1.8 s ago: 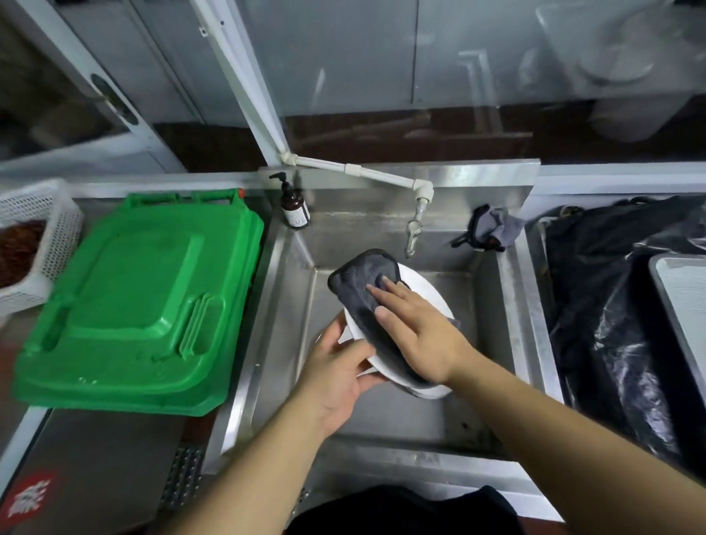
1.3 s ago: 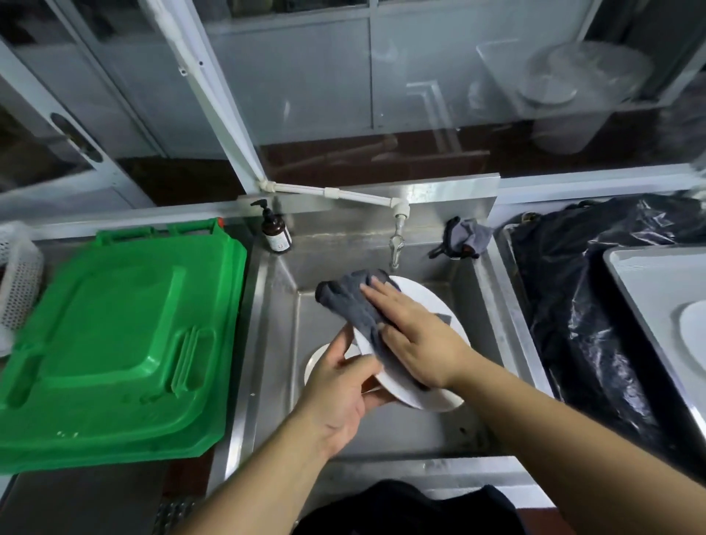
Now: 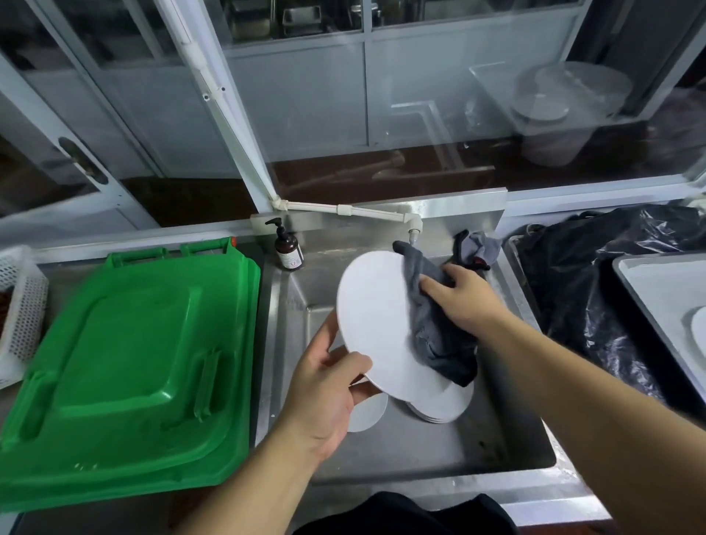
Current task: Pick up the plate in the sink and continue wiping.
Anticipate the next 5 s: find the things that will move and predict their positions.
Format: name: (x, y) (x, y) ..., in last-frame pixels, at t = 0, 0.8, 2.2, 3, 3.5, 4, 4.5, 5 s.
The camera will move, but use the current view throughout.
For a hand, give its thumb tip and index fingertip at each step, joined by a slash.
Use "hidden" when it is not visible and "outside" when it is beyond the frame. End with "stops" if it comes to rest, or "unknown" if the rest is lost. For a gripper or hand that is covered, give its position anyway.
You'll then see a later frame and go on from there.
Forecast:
white round plate: (397, 325) (384, 289) (395, 316) (402, 308) (402, 288) (402, 306) (400, 299) (409, 305)
dark gray cloth: (438, 318) (422, 334) (457, 324) (464, 318) (432, 336) (460, 318) (445, 344) (460, 324)
left hand: (374, 368)/(367, 310) (363, 302)/(374, 293) (354, 294)/(359, 298) (363, 286)/(365, 288) (383, 295)/(390, 291) (367, 293)/(375, 296) (379, 302)/(386, 301) (380, 317)/(393, 300)
right hand: (419, 276)/(427, 286) (428, 294)/(421, 303) (438, 283)/(439, 285) (449, 279)/(448, 282) (438, 302)/(429, 311) (450, 279)/(452, 284) (443, 305)/(438, 311) (455, 283)/(466, 281)

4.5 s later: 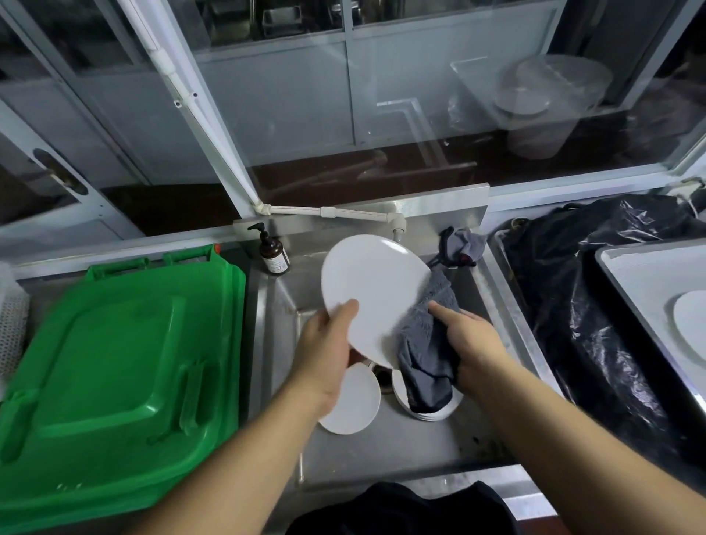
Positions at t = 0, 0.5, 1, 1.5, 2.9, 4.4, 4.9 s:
white round plate: (381, 301) (388, 307) (421, 330) (395, 311) (405, 298) (372, 310) (381, 302)
dark gray cloth: (428, 344) (442, 324) (388, 324) (416, 321) (440, 357) (437, 324) (431, 319)
left hand: (357, 307)/(365, 304) (358, 322)/(370, 305) (386, 337)/(399, 311) (386, 340)/(390, 303) (403, 361)/(401, 295) (333, 298)/(341, 289) (360, 312)/(365, 294)
right hand: (424, 305)/(420, 312) (435, 283)/(446, 280) (387, 313)/(380, 278) (420, 290)/(427, 266) (439, 278)/(420, 282) (430, 287)/(416, 293) (437, 285)/(422, 284)

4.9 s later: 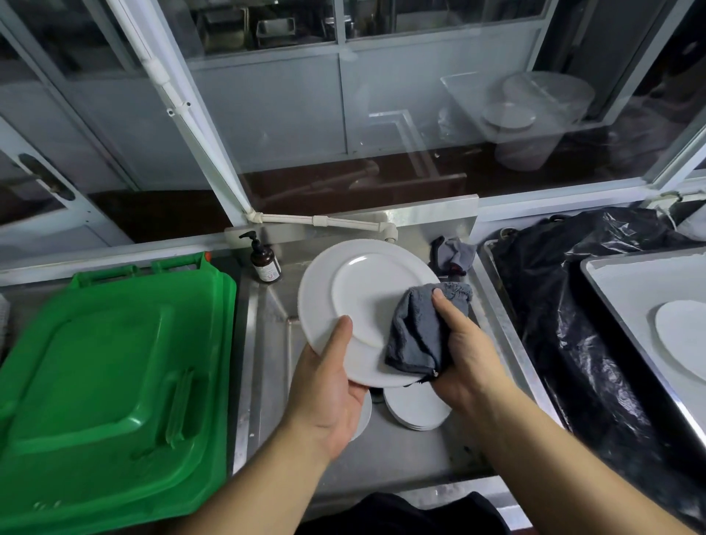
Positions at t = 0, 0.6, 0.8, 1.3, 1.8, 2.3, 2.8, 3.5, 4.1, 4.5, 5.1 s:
white round plate: (373, 312) (366, 309) (367, 300) (378, 332) (375, 324) (368, 319) (374, 341) (364, 317) (368, 330) (372, 314) (374, 317)
dark gray cloth: (422, 329) (421, 315) (416, 319) (435, 314) (428, 325) (421, 319) (429, 330) (414, 327) (426, 322) (424, 331) (386, 330)
left hand: (352, 322)/(357, 305) (322, 299)/(328, 289) (345, 311)/(348, 295) (317, 289)/(338, 289) (326, 308)/(347, 303) (328, 301)/(342, 302) (320, 311)/(344, 309) (330, 317)/(346, 310) (320, 312)/(328, 301) (349, 334)/(361, 316) (369, 333)/(383, 315)
right hand: (428, 295)/(413, 294) (421, 278)/(403, 285) (421, 283)/(400, 287) (424, 276)/(409, 283) (424, 292)/(405, 300) (418, 284)/(404, 292) (420, 295)/(405, 300) (415, 290)/(396, 298) (419, 287)/(407, 297) (426, 293)/(419, 304) (378, 317)/(366, 315)

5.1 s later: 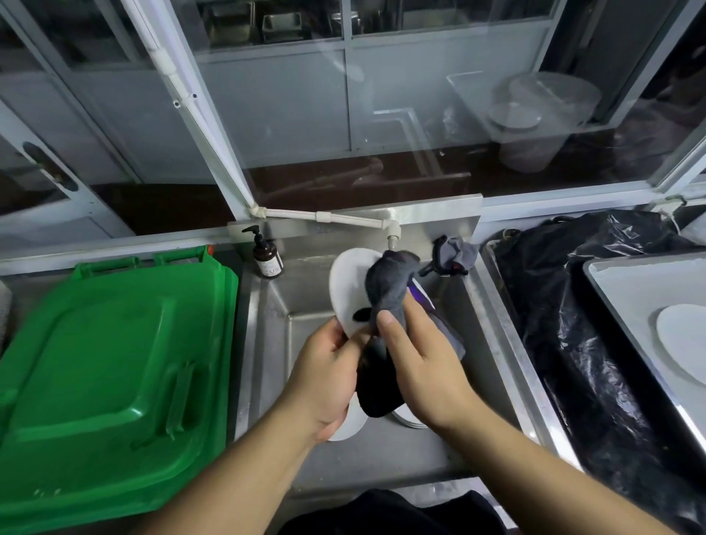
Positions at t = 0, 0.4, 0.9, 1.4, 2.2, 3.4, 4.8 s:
white round plate: (377, 312) (404, 342) (370, 294) (385, 346) (379, 320) (394, 380) outside
dark gray cloth: (389, 325) (400, 301) (388, 358) (376, 318) (431, 328) (461, 355) outside
left hand: (372, 329)/(386, 311) (389, 356)/(403, 348) (368, 327)/(375, 309) (374, 347)/(391, 338) (352, 384)/(386, 337) (338, 360)/(354, 350) (486, 527)/(519, 514)
right hand: (382, 312)/(370, 310) (386, 265)/(385, 280) (398, 316)/(390, 319) (361, 318)/(343, 277) (408, 289)/(406, 287) (426, 328)/(433, 326) outside

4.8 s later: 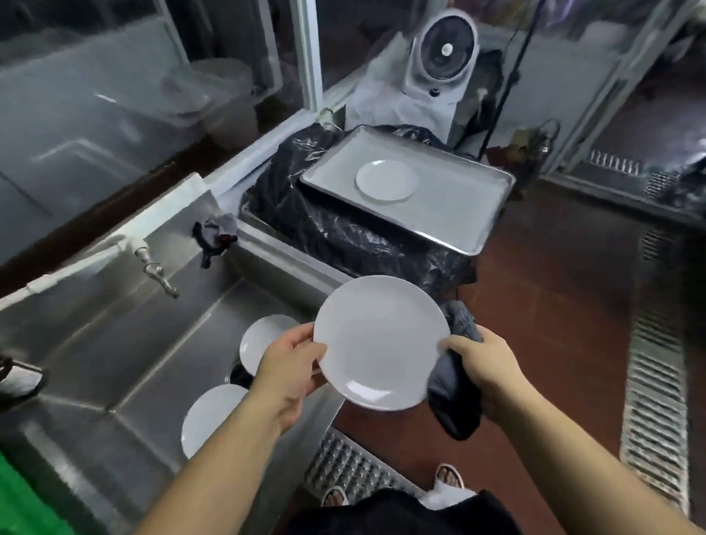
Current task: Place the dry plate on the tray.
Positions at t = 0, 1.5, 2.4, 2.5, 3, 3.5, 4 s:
white round plate: (382, 342) (663, 175) (528, 132) (505, 135) (423, 139) (397, 150) (394, 154)
dark gray cloth: (456, 373) (700, 236) (546, 149) (522, 150) (442, 149) (416, 162) (412, 166)
left hand: (321, 354)/(329, 328) (601, 178)/(616, 163) (490, 164)/(488, 161) (468, 169)/(466, 165) (398, 182)/(399, 169) (375, 191)/(381, 191) (374, 192)/(378, 194)
right hand: (441, 348)/(449, 350) (687, 213)/(691, 216) (533, 144)/(530, 145) (511, 145)/(510, 147) (436, 148)/(440, 143) (409, 161)/(409, 156) (408, 164)/(407, 160)

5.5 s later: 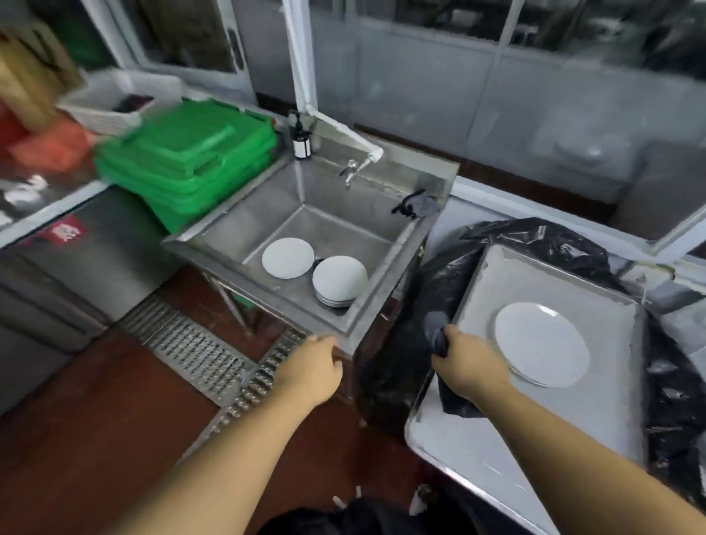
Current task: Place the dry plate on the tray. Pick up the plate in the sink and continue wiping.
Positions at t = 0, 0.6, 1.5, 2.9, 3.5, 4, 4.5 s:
dark gray cloth: (447, 366) (264, 353) (295, 236) (308, 266) (305, 265) (297, 243) (288, 176)
white round plate: (288, 257) (288, 257) (288, 257) (288, 257) (288, 253) (268, 230) (277, 192)
left hand: (337, 358)/(336, 339) (166, 373)/(168, 356) (225, 235)/(230, 233) (265, 266)/(268, 266) (267, 259)/(270, 256) (254, 228)/(259, 225) (256, 190)/(265, 182)
right hand: (437, 353)/(444, 347) (252, 341)/(258, 327) (292, 231)/(298, 230) (314, 260)/(316, 260) (311, 259)/(313, 260) (307, 231)/(313, 234) (290, 165)/(296, 163)

